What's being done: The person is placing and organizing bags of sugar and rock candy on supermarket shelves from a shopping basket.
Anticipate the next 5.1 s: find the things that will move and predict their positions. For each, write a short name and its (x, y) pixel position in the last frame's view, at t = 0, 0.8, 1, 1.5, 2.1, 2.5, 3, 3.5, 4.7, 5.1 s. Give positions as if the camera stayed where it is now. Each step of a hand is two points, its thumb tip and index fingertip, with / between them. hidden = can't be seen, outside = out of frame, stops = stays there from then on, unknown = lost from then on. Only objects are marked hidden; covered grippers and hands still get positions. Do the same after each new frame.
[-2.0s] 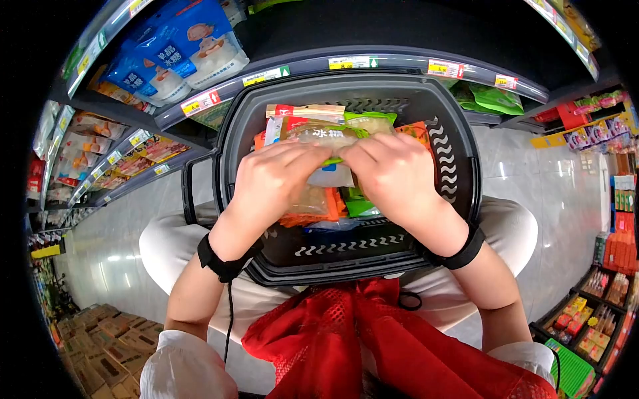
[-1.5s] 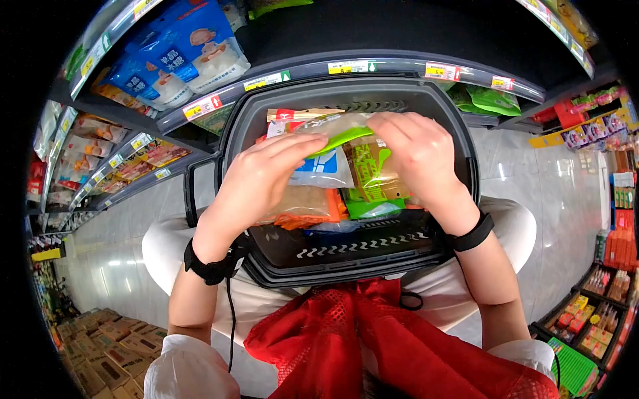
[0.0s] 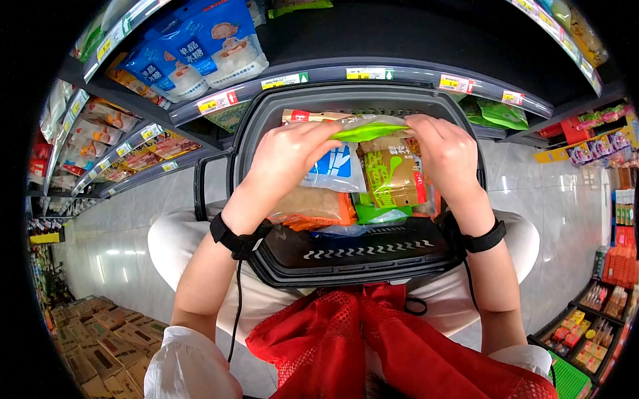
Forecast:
gold and green rock candy bag: (367, 127) (375, 125) (364, 131) (359, 137) (362, 136) (360, 137) (364, 138) (364, 132) (354, 154) (357, 105)
left hand: (332, 145)/(336, 124) (325, 117)/(337, 106) (324, 132)/(330, 123) (337, 150)/(348, 128) (335, 150)/(343, 123) (341, 162)/(352, 147) (351, 155)/(358, 144) (317, 162)/(343, 143) (297, 187)/(321, 182) (312, 141)/(307, 121)
right hand: (421, 136)/(413, 121) (412, 136)/(411, 121) (404, 143)/(402, 127) (412, 148)/(401, 134) (409, 151)/(398, 136) (393, 167)/(384, 153) (397, 150)/(401, 142) (429, 137)/(417, 121) (375, 148)/(363, 150) (390, 154)/(385, 132)

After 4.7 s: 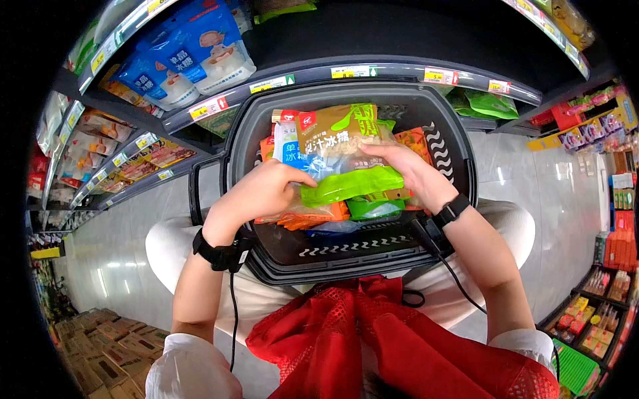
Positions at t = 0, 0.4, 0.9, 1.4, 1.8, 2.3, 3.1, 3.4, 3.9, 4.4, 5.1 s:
gold and green rock candy bag: (341, 150) (340, 102) (356, 117) (358, 111) outside (291, 7) (284, 10) stops
gold and green rock candy bag: (380, 169) (380, 169) (380, 169) (380, 169) (380, 169) (380, 169) (380, 169) (380, 169) (377, 165) (401, 149) (382, 137)
left hand: (287, 185)/(310, 179) (299, 139)/(294, 120) (320, 157)/(319, 131) (277, 115)/(276, 88) (258, 105)/(270, 91) (243, 92)/(256, 83) (245, 94)/(255, 80) (246, 87)/(260, 79) (234, 97)/(250, 88) (248, 102)/(261, 95) (337, 164)/(347, 117)
right hand: (361, 143)/(351, 146) (373, 145)/(368, 125) (380, 146)/(373, 120) (374, 132)/(360, 125) (361, 3)/outside (292, 3)/(298, 1) outside outside (383, 158)/(391, 157) (405, 118)/(409, 126) (412, 140)/(407, 133)

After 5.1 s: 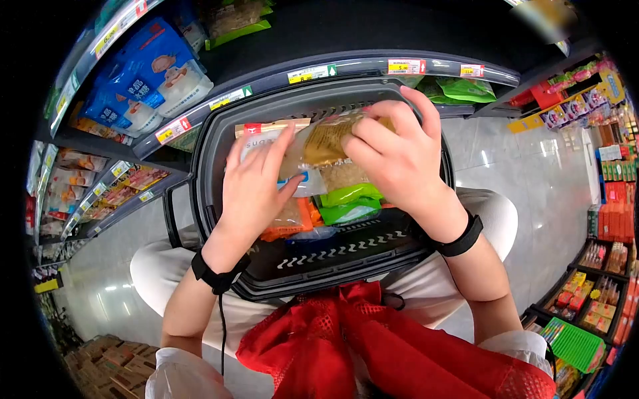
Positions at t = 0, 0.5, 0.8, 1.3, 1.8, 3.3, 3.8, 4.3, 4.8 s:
gold and green rock candy bag: (334, 145) (280, 106) (287, 115) (291, 143) (292, 138) (285, 150) (284, 157) (290, 153) (292, 145)
left hand: (294, 178)/(295, 128) (262, 149)/(265, 136) (261, 156)/(276, 140) (258, 166)/(270, 165) (258, 172)/(272, 154) (266, 167)/(260, 158) (271, 179)/(275, 166) (254, 174)/(242, 166) (230, 171)/(243, 155)
right hand: (363, 146)/(356, 139) (368, 106)/(409, 56) (323, 145)/(310, 137) (327, 153)/(312, 157) (343, 142)/(327, 140) (321, 161)/(317, 145) (312, 174)/(307, 167) (345, 134)/(336, 122) (350, 130)/(343, 124)

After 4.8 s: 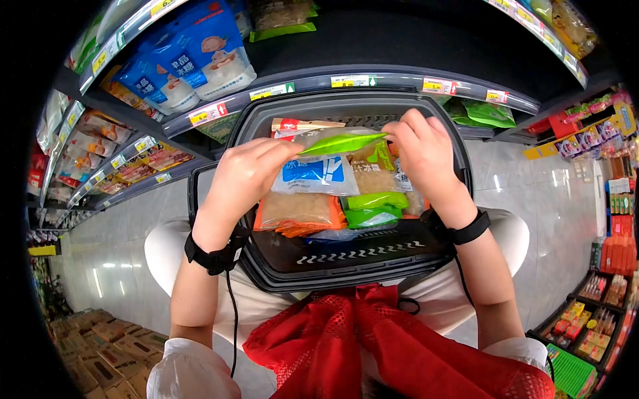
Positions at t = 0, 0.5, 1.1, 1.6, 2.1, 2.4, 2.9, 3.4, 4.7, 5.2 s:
gold and green rock candy bag: (341, 144) (329, 147) (335, 146) (341, 140) (326, 153) (324, 161) (320, 169) (343, 120) (366, 108) (367, 34)
left hand: (279, 158)/(296, 144) (310, 182)/(318, 165) (289, 162)/(303, 150) (279, 159)/(305, 142) (288, 178)/(311, 168) (286, 182)/(307, 175) (300, 151)/(284, 130) (306, 152)/(293, 100) (289, 132)/(307, 122) (212, 105)/(230, 90)
right hand: (396, 137)/(391, 132) (359, 174)/(361, 172) (384, 146)/(377, 138) (395, 143)/(385, 133) (370, 135)/(364, 149) (349, 155)/(344, 158) (347, 181)/(343, 176) (364, 141)/(366, 115) (352, 152)/(341, 137) (355, 57)/(356, 51)

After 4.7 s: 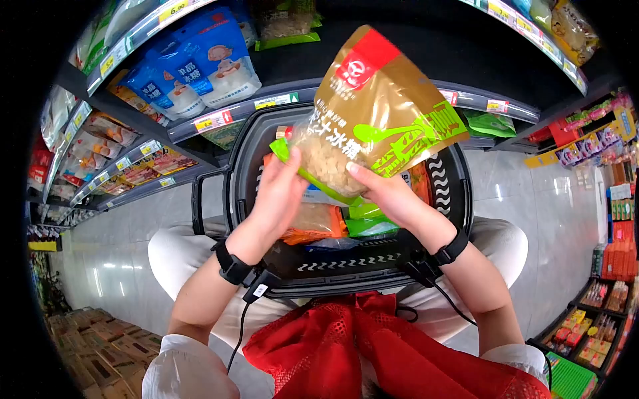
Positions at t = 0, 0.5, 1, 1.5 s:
gold and green rock candy bag: (367, 120) (369, 46) (288, 29) (286, 34)
left hand: (292, 143)/(310, 133) (218, 114)/(236, 100) (206, 103)/(226, 89) (210, 104)/(226, 91)
right hand: (353, 163)/(343, 148) (357, 69)/(358, 62) (288, 37)/(300, 32) (305, 17)/(305, 27)

